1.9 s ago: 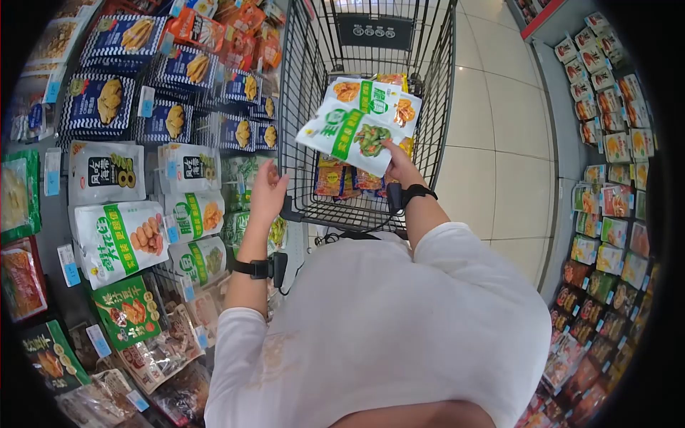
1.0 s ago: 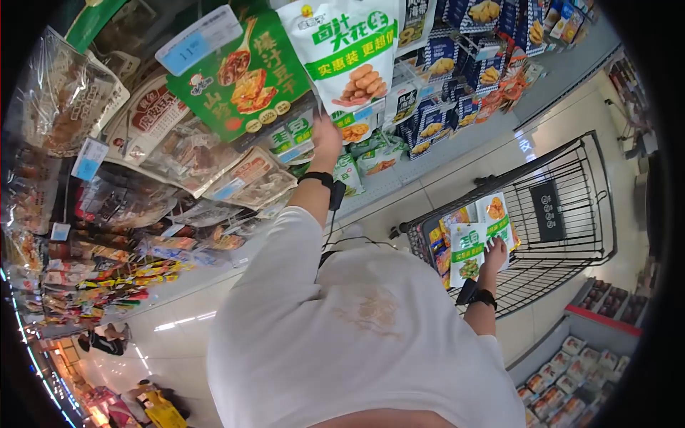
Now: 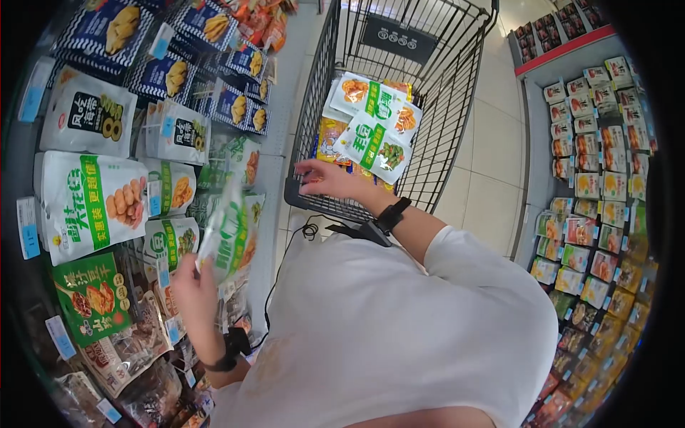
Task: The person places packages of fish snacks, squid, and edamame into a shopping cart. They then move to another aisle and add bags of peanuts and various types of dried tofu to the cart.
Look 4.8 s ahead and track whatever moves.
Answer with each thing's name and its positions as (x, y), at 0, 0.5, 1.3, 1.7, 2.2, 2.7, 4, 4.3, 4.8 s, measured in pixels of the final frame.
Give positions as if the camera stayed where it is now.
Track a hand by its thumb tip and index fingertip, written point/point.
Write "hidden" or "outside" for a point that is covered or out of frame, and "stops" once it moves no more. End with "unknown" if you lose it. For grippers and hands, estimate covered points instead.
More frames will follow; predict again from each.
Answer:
white and green bag with orange snack picture: (229, 230) (353, 128) (349, 149) (342, 142) stops
white and green edamame bag: (171, 241) (171, 241) (172, 240) (189, 254) (231, 273) (343, 148) (359, 188) stops
beige dried tofu pack with orange label: (182, 300) (182, 300) (182, 300) (182, 300) (182, 300) (182, 300) (183, 305) (192, 321) (218, 329)
left hand: (205, 260)/(200, 263) (254, 182)/(240, 164) (160, 268)/(160, 267) (187, 283)/(186, 282) (194, 295)/(191, 291) (320, 149)/(312, 137) (183, 327)/(181, 324) (201, 343)/(198, 340) (206, 366)/(203, 360)
right hand: (304, 189)/(300, 169) (382, 139)/(373, 138) (347, 150)/(348, 146) (334, 154)/(332, 153) (302, 236)/(278, 210) (385, 147)/(375, 141) (254, 242)/(253, 233) (230, 292)/(222, 277) (244, 320)/(219, 290)

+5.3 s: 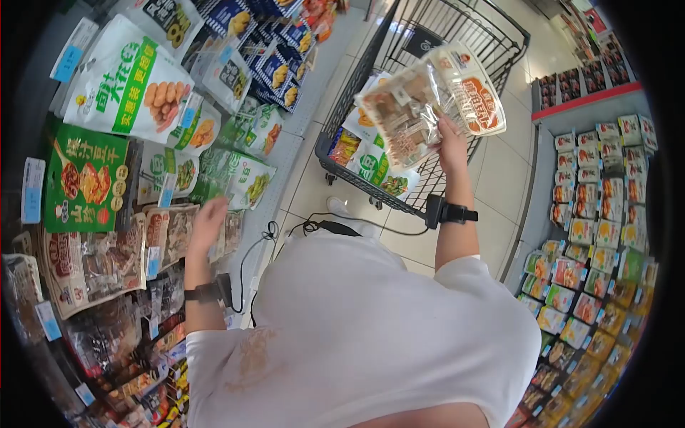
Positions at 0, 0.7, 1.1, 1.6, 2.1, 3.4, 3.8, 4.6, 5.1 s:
beige dried tofu pack with orange label: (430, 105) (378, 156) stops
beige dried tofu pack with orange label: (169, 238) (167, 240) (168, 239) (172, 262) (215, 265) (411, 95) (400, 99) (401, 93) (401, 93)
large beige dried tofu bag with red label: (96, 262) (96, 262) (96, 262) (96, 262) (96, 262) (96, 262) (96, 262) (89, 266) (146, 327)
left hand: (224, 210)/(223, 201) (164, 261)/(156, 269) (154, 267)/(159, 265) (170, 288)/(175, 285) (188, 293)/(194, 288) (208, 247)/(213, 246) (163, 286)/(160, 284) (102, 294)/(103, 282) (131, 336)/(122, 323)
right hand: (437, 122)/(434, 115) (390, 130)/(387, 130) (368, 127)/(365, 126) (332, 128)/(329, 128) (287, 210)/(281, 190) (400, 110)/(397, 110) (377, 100)/(374, 99) (267, 158)/(264, 157) (162, 277)/(130, 251)

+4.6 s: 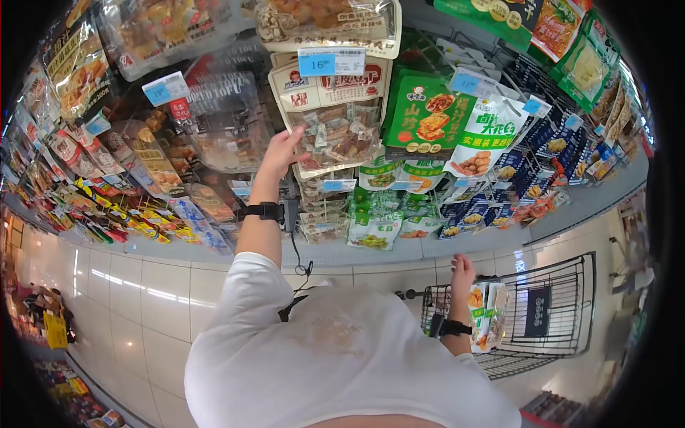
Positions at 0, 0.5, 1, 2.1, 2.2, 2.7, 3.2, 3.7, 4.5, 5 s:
large beige dried tofu bag with red label: (332, 112) (319, 204) (409, 203) (455, 257) (475, 256) (539, 322) (518, 318) (532, 333) (545, 325) hidden
large beige dried tofu bag with red label: hidden (322, 102) (322, 102) (293, 140) (297, 155) (403, 234) (484, 266) (489, 273) (519, 297) (501, 310)
left hand: (301, 130)/(305, 128) (284, 179)/(292, 165) (321, 187)/(328, 181) (271, 153)/(267, 145) (264, 156)/(260, 147) (396, 192)/(393, 190) (478, 255)/(476, 247) (488, 265)/(487, 258) (515, 296)/(515, 280) (463, 261)/(455, 252)
right hand: (460, 258)/(457, 255) (394, 222)/(416, 187) (430, 233)/(435, 213) (482, 274)/(484, 261) (491, 276)/(492, 267) (539, 336)/(536, 335) (519, 328)/(517, 327) (531, 334)/(532, 333) (522, 327)/(520, 321) (506, 330)/(502, 329)

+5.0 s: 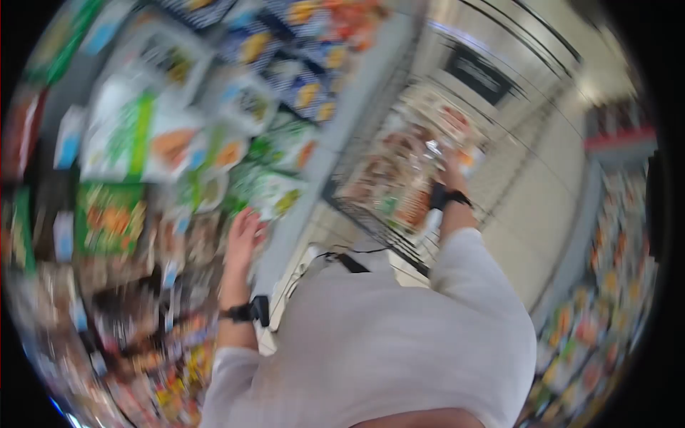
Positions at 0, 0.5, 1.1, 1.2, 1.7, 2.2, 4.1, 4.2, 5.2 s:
large beige dried tofu bag with red label: (426, 128) (412, 142) (417, 129) stops
green dried tofu bag: (109, 218) (109, 218) (119, 229) (127, 247) (198, 214) (459, 155) (476, 148) stops
green dried tofu bag: hidden hidden hidden (102, 203) (102, 203) (106, 208) (453, 162) (422, 180) hidden
left hand: (254, 218)/(253, 209) (134, 269)/(127, 274) (121, 257)/(117, 249) (125, 276)/(123, 267) (112, 264)/(105, 257) (112, 231)/(112, 237) (124, 216)/(118, 212) (113, 209)/(112, 209) (109, 230)/(107, 229)
right hand: (447, 148)/(447, 146) (417, 118)/(412, 120) (220, 199)/(221, 189) (188, 235)/(180, 209) (239, 243)/(231, 226) (446, 189)/(456, 183) (426, 161)/(431, 159) (419, 154)/(420, 148) (154, 205)/(151, 200)

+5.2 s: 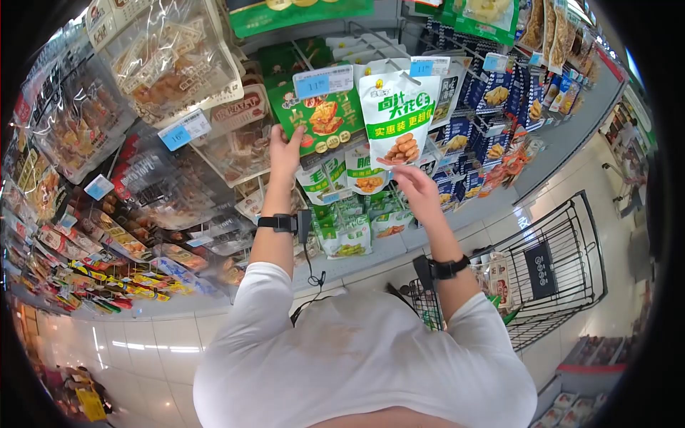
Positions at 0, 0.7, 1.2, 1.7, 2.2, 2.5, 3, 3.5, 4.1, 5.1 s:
green dried tofu bag: (319, 116) (402, 219) (490, 304) (513, 287) stops
green dried tofu bag: hidden (302, 99) (311, 100) (309, 135) (370, 191) (483, 258) (445, 291) stops
white and green peanut bag: (398, 120) (398, 120) (398, 120) (398, 120) (398, 120) (398, 120) (393, 120) (392, 130) (455, 242) (458, 325)
white and green peanut bag: hidden hidden hidden hidden hidden hidden hidden hidden (433, 128) (391, 107)
left hand: (301, 129)/(292, 125) (286, 132)/(269, 123) (309, 125)/(296, 123) (290, 159)/(281, 154) (362, 201)/(356, 188) (455, 252)/(458, 243) (377, 151)/(358, 134) (368, 136)/(371, 137) (437, 232)/(439, 229) (363, 127)/(366, 128)
right hand: (400, 180)/(396, 172) (437, 247)/(431, 239) (500, 311)/(497, 307) (495, 282)/(488, 280) (501, 271)/(493, 259) (485, 283)/(485, 270) (474, 304)/(474, 304) (478, 264)/(481, 260) (474, 276)/(477, 264) (485, 318)/(485, 319)

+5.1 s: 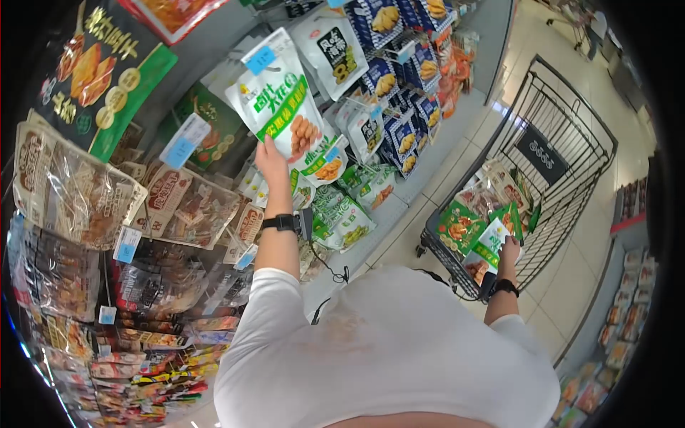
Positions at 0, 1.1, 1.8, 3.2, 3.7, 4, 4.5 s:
white and green peanut bag: (278, 105) (523, 209) (516, 226) hidden hidden hidden hidden
clear and black dried tofu bag: (161, 280) (161, 280) (161, 280) (168, 297) (246, 329) (334, 338) (354, 325)
black wire shopping cart: (519, 182) (519, 182) (519, 182) (455, 261) (426, 302) (428, 318) (390, 310)
left hand: (268, 137)/(273, 136) (250, 191)/(240, 184) (182, 234)/(173, 238) (167, 324)/(167, 315) (233, 353)/(237, 344) (309, 357)/(314, 346) (304, 349)/(296, 330)
right hand: (507, 235)/(508, 235) (529, 217)/(521, 215) (501, 187)/(508, 185) (400, 298)/(422, 300) (340, 339)/(354, 326) (361, 360)/(359, 353) (361, 344)/(360, 337)

